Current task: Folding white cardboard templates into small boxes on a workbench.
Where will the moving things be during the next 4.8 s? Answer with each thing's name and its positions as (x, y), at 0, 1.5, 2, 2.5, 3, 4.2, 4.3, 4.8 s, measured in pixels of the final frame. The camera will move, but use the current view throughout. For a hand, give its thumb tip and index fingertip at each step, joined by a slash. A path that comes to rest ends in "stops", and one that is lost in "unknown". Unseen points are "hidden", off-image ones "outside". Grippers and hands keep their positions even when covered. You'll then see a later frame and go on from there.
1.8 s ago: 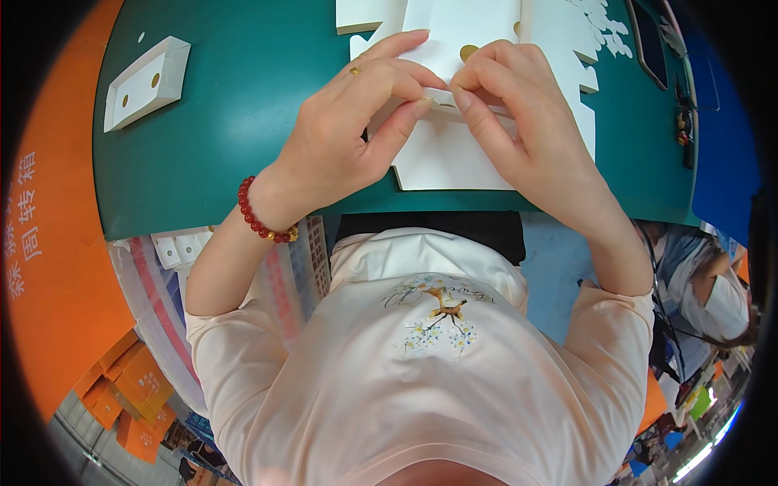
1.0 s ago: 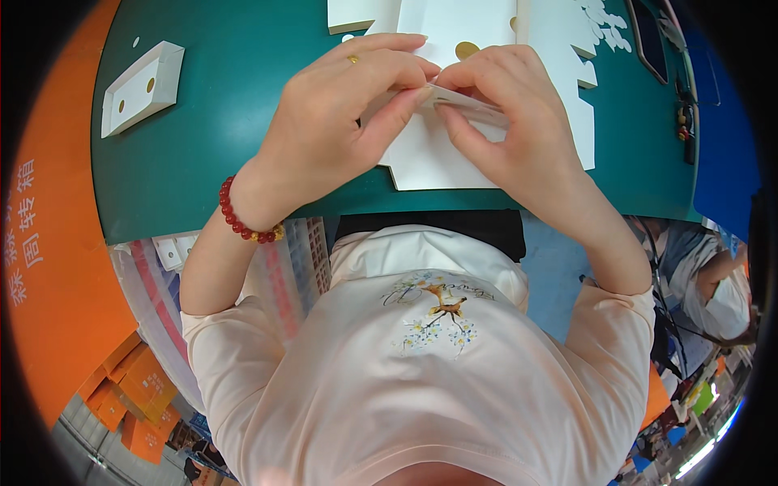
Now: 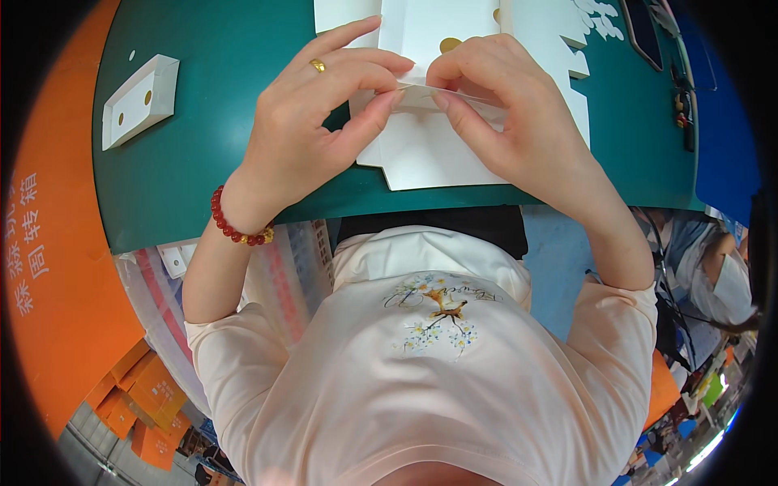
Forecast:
white cardboard box with round holes: (447, 17) (450, 17) (447, 12) (442, 2) (412, 22) (463, 8) (465, 10) outside
left hand: (376, 92)/(390, 87) (402, 101)/(425, 91) (398, 99)/(427, 70) (368, 96)/(380, 85) (400, 129)/(426, 86) (438, 132)/(450, 109) (414, 116)/(422, 92) (453, 78)/(452, 71)
right hand: (450, 99)/(440, 80) (470, 106)/(460, 95) (493, 116)/(481, 97) (464, 106)/(456, 90) (516, 145)/(491, 137) (561, 21)/outside (560, 52)/(522, 25) (510, 111)/(515, 96)

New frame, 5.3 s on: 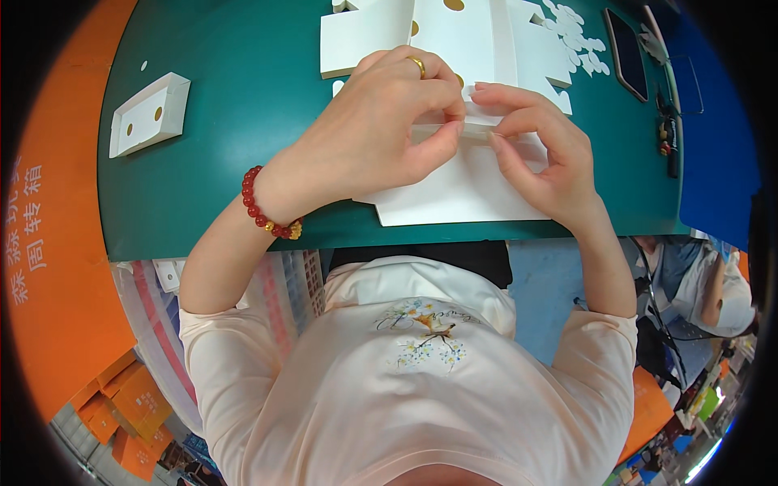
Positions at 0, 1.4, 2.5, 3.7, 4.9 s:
white cardboard box with round holes: (462, 44) (438, 44) stops
left hand: (445, 126)/(448, 124) (394, 139)/(411, 122) (390, 123)/(403, 114) (391, 122)/(393, 113) (393, 115)/(399, 109)
right hand: (496, 142)/(499, 138) (483, 135)/(476, 125) (437, 130)/(438, 114) (443, 120)/(437, 108) (444, 118)/(436, 102)

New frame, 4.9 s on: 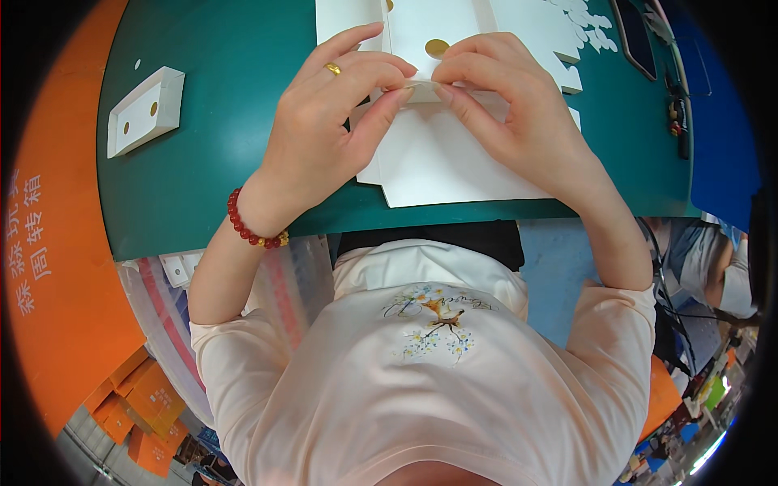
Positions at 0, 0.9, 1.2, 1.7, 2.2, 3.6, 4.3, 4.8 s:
right hand: (451, 94)/(442, 78) (445, 93)/(440, 75) (444, 79)/(435, 70) (438, 100)/(436, 83) (432, 98)/(438, 70) (430, 103)/(444, 79) (456, 92)/(452, 77) (452, 93)/(451, 76)

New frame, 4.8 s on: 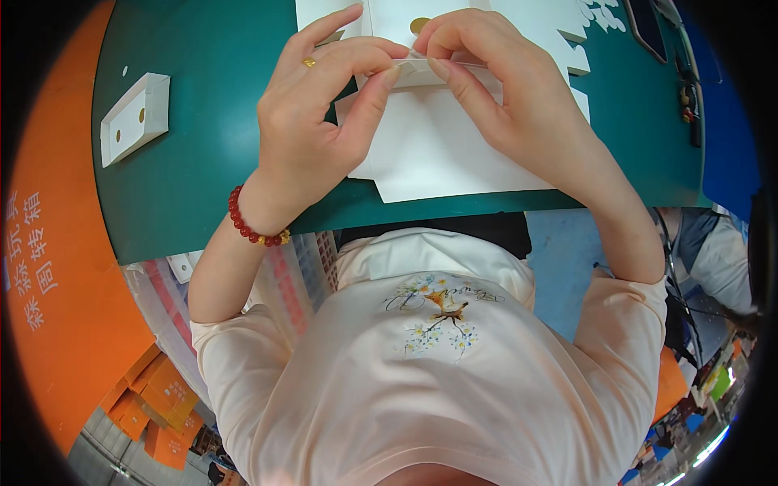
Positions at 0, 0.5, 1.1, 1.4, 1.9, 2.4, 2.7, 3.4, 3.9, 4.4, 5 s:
white cardboard box with round holes: (416, 10) (425, 9) outside outside outside (160, 62) (97, 86) (115, 76) (142, 95) stops
white cardboard box with round holes: (134, 120) (134, 120) (134, 120) (134, 120) (134, 120) (134, 120) (134, 120) (134, 120) (152, 123) (121, 102) (116, 110)
left hand: (389, 68)/(395, 63) (404, 78)/(412, 73) (400, 100)/(418, 74) (389, 98)/(407, 67) (392, 120)/(403, 98) (220, 101)/(211, 98) (156, 62)/(151, 73) (137, 52)/(149, 63) (122, 77)/(129, 112) (122, 117)/(117, 123) (428, 196)/(439, 144)
right hand: (446, 73)/(442, 54) (452, 88)/(440, 67) (466, 91)/(447, 72) (461, 100)/(435, 68) (495, 109)/(484, 93) (508, 97)/(491, 82) (502, 98)/(490, 87) (497, 101)/(490, 92) (490, 98)/(485, 90) (487, 103)/(482, 90) (513, 188)/(502, 131)

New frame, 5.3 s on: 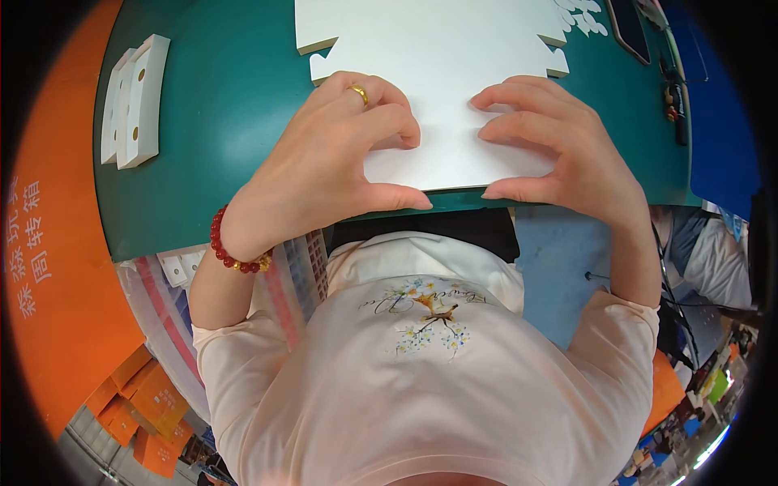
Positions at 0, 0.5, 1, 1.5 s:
left hand: (407, 196)/(410, 145) (404, 190)/(408, 153) (400, 188)/(403, 151) (403, 186)/(404, 164)
right hand: (502, 187)/(494, 137) (500, 181)/(504, 142) (507, 189)/(501, 141) (520, 182)/(506, 155)

